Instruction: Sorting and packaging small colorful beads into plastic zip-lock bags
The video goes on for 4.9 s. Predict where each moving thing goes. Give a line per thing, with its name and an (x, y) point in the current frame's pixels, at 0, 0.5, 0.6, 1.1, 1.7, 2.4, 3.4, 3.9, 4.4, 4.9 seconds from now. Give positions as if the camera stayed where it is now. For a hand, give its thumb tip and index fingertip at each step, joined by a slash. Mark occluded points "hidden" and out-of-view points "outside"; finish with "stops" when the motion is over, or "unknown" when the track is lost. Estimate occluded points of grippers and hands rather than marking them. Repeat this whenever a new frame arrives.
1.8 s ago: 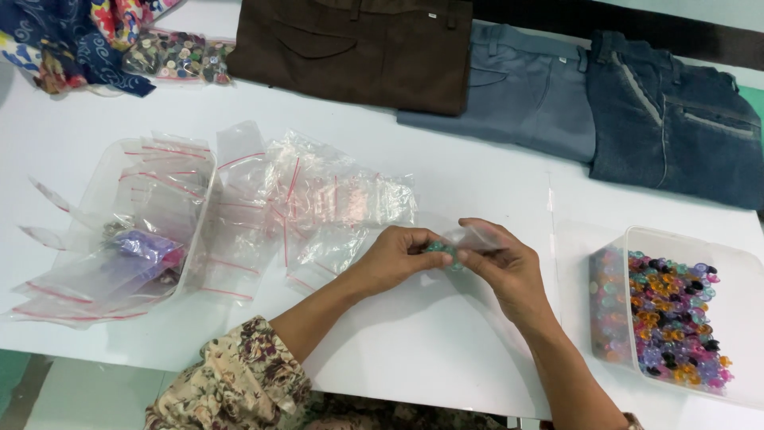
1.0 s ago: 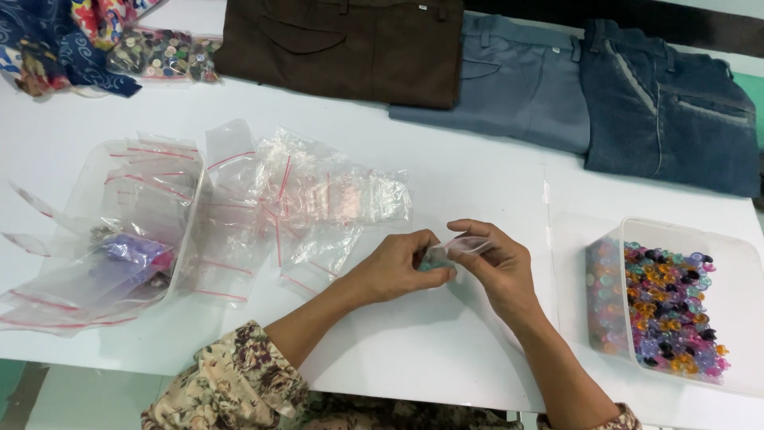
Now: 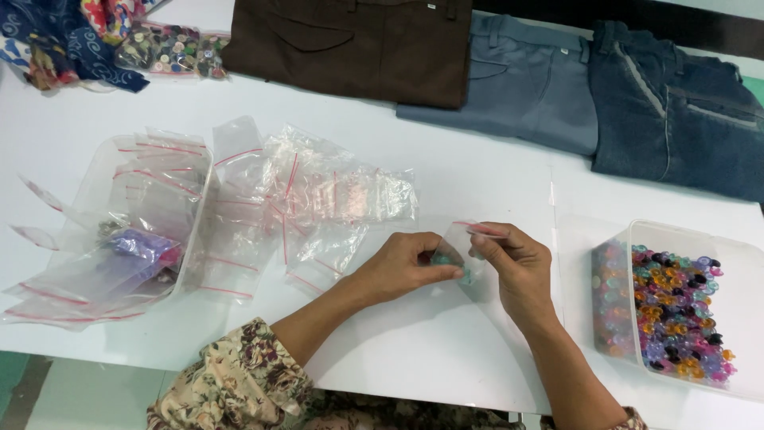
zip bag of teal beads: (463, 251) (471, 243) (472, 243) (456, 249) (440, 249) (298, 226) (135, 240) stops
left hand: (461, 274)/(454, 267) (456, 252)/(461, 249) (458, 255)/(462, 244) (455, 244)/(456, 233) (439, 227)/(443, 225) (178, 220)/(186, 197) (362, 277)/(369, 254) (638, 307)/(660, 308) (648, 273)/(650, 276) (647, 289)/(654, 273)
right hand: (475, 238)/(471, 228) (475, 237)/(475, 234) (476, 235)/(474, 235) (469, 241)/(464, 233) (440, 261)/(442, 261) (325, 240)/(322, 239) (456, 303)/(435, 276) (757, 329)/(754, 300) (704, 314)/(678, 290) (693, 303)/(689, 288)

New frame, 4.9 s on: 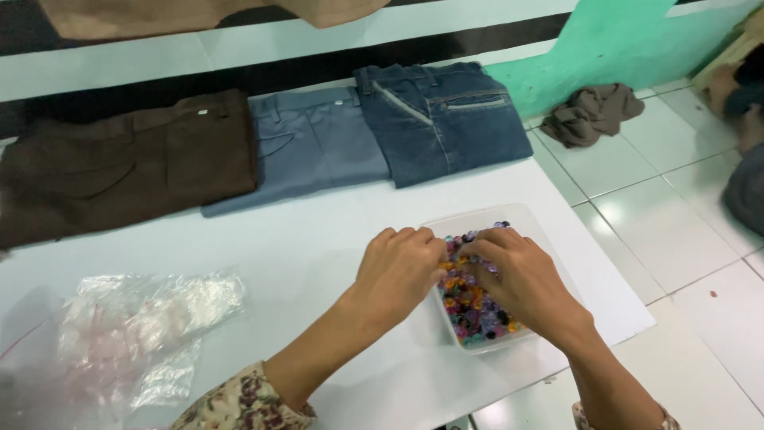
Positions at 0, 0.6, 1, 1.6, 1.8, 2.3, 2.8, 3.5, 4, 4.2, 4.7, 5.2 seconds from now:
orange bead: hidden hidden hidden hidden hidden (357, 301) (340, 314) (318, 330) stops
orange bead: hidden hidden hidden hidden hidden (397, 289) (369, 303) (338, 318) stops
left hand: (438, 274)/(434, 259) (321, 316)/(314, 309) (375, 283)/(374, 275) (438, 279)/(443, 281) (438, 277)/(443, 277) (358, 303)/(354, 302) (323, 327)/(321, 327) (442, 299)/(443, 299) (442, 296)/(445, 300) (442, 290)/(445, 293) (318, 352)/(334, 357) (307, 383)/(317, 375)
right hand: (475, 268)/(469, 257) (342, 301)/(343, 296) (418, 288)/(416, 282) (479, 278)/(478, 272) (482, 277)/(478, 272) (400, 301)/(398, 284) (343, 321)/(342, 317) (485, 291)/(484, 279) (486, 297)/(478, 286) (484, 299)/(479, 289) (466, 287)/(460, 271) (349, 348)/(343, 339)

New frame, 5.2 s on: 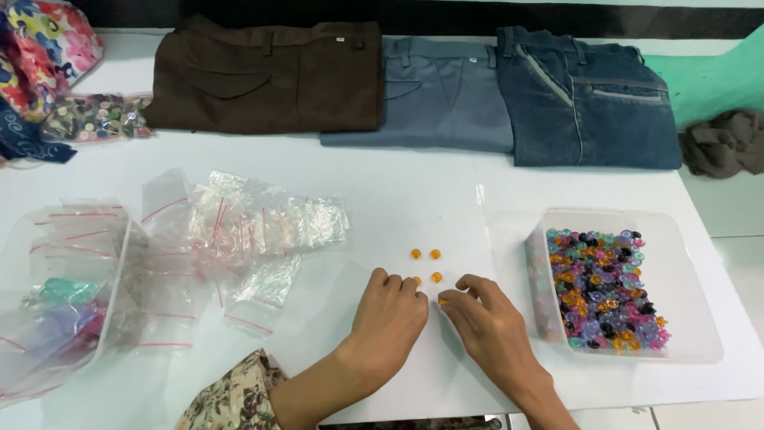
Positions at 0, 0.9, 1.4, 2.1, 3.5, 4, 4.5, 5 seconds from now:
orange bead: hidden hidden hidden (465, 307) hidden hidden (428, 330) (428, 330)
orange bead: hidden hidden hidden (577, 335) hidden hidden (447, 325) (447, 325)
left hand: (388, 325)/(403, 321) (554, 288)/(561, 299) (562, 284)/(559, 296) (461, 303)/(458, 301) (553, 267)/(568, 277) (563, 254)/(566, 251) (442, 220)/(433, 222) (417, 232)/(411, 223)
right hand: (448, 306)/(444, 295) (595, 307)/(590, 303) (595, 310)/(585, 309) (580, 341)/(600, 334) (627, 280)/(631, 262) (604, 290)/(601, 281) (605, 275)/(608, 254) (440, 230)/(440, 221)

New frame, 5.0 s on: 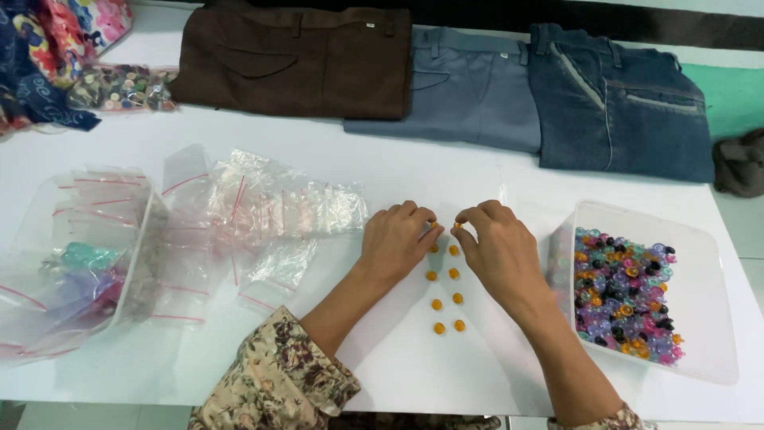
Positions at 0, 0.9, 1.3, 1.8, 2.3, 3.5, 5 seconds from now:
clear zip bag with red seal: hidden hidden hidden hidden (301, 214) (427, 232) (409, 225)
left hand: (435, 231)/(430, 221) (432, 229)/(427, 220) (334, 171)/(331, 168) (278, 221)/(277, 215) (247, 194)/(198, 153) (415, 222)/(408, 231) (429, 241)/(418, 207)
right hand: (460, 231)/(461, 222) (457, 229)/(460, 221) (408, 234)/(405, 223) (312, 245)/(308, 223) (342, 216)/(337, 213) (419, 250)/(436, 230) (442, 241)/(441, 228)

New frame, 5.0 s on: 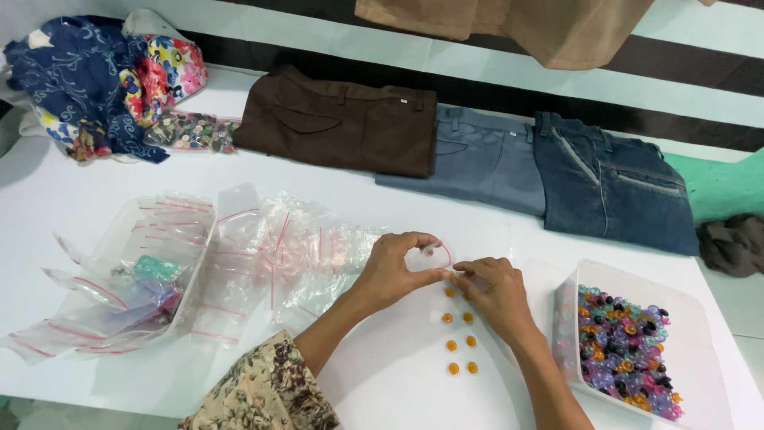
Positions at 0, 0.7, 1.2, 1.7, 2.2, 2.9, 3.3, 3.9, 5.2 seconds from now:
clear zip bag with red seal: (432, 259) (435, 267) (438, 273) (419, 236) (423, 255) (436, 274) (416, 234) (426, 253) (424, 251)
orange bead: (467, 295) (467, 295) (467, 295) (467, 292) (459, 271) hidden hidden hidden hidden
orange bead: (467, 318) (467, 318) (467, 318) (467, 318) (467, 318) (467, 318) (466, 312) (460, 278) hidden
left hand: (449, 274)/(440, 245) (454, 290)/(447, 256) (457, 296)/(450, 262) (439, 256)/(432, 224) (446, 276)/(439, 239) (455, 295)/(450, 258) (434, 251)/(431, 219) (446, 274)/(439, 237) (441, 271)/(436, 238)
right hand: (457, 280)/(456, 268) (474, 270)/(475, 256) (468, 273)/(474, 254) (462, 286)/(467, 267) (460, 280)/(458, 264) (464, 276)/(463, 258) (463, 303)/(468, 283) (461, 286)/(455, 269) (449, 340)/(440, 344)

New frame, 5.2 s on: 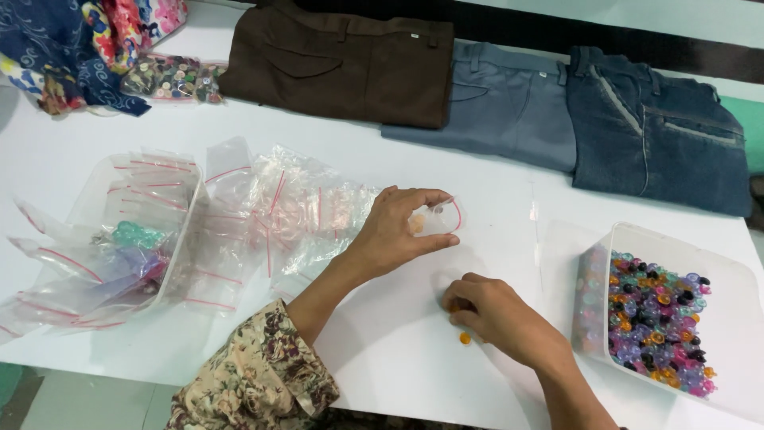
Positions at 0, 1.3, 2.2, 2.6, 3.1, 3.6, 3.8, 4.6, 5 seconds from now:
clear zip bag with red seal: (436, 219) (443, 227) (441, 227) (441, 235) (449, 236) (438, 228) (450, 219) (479, 198) (471, 198)
orange bead: (485, 338) (485, 338) (475, 226) hidden hidden hidden hidden hidden hidden
left hand: (454, 242)/(450, 204) (465, 251)/(462, 215) (464, 249)/(464, 215) (464, 252)/(464, 219) (467, 256)/(472, 219) (438, 200)/(464, 198) (453, 202)/(475, 201) (464, 232)/(461, 218) (465, 226)/(465, 218)
right hand: (461, 315)/(450, 319) (484, 317)/(480, 289) (478, 236)/(473, 219) (473, 242)/(461, 220) (486, 222)/(482, 207) (448, 237)/(452, 208) (457, 229)/(459, 224) (466, 217)/(469, 218) (463, 220)/(465, 222)

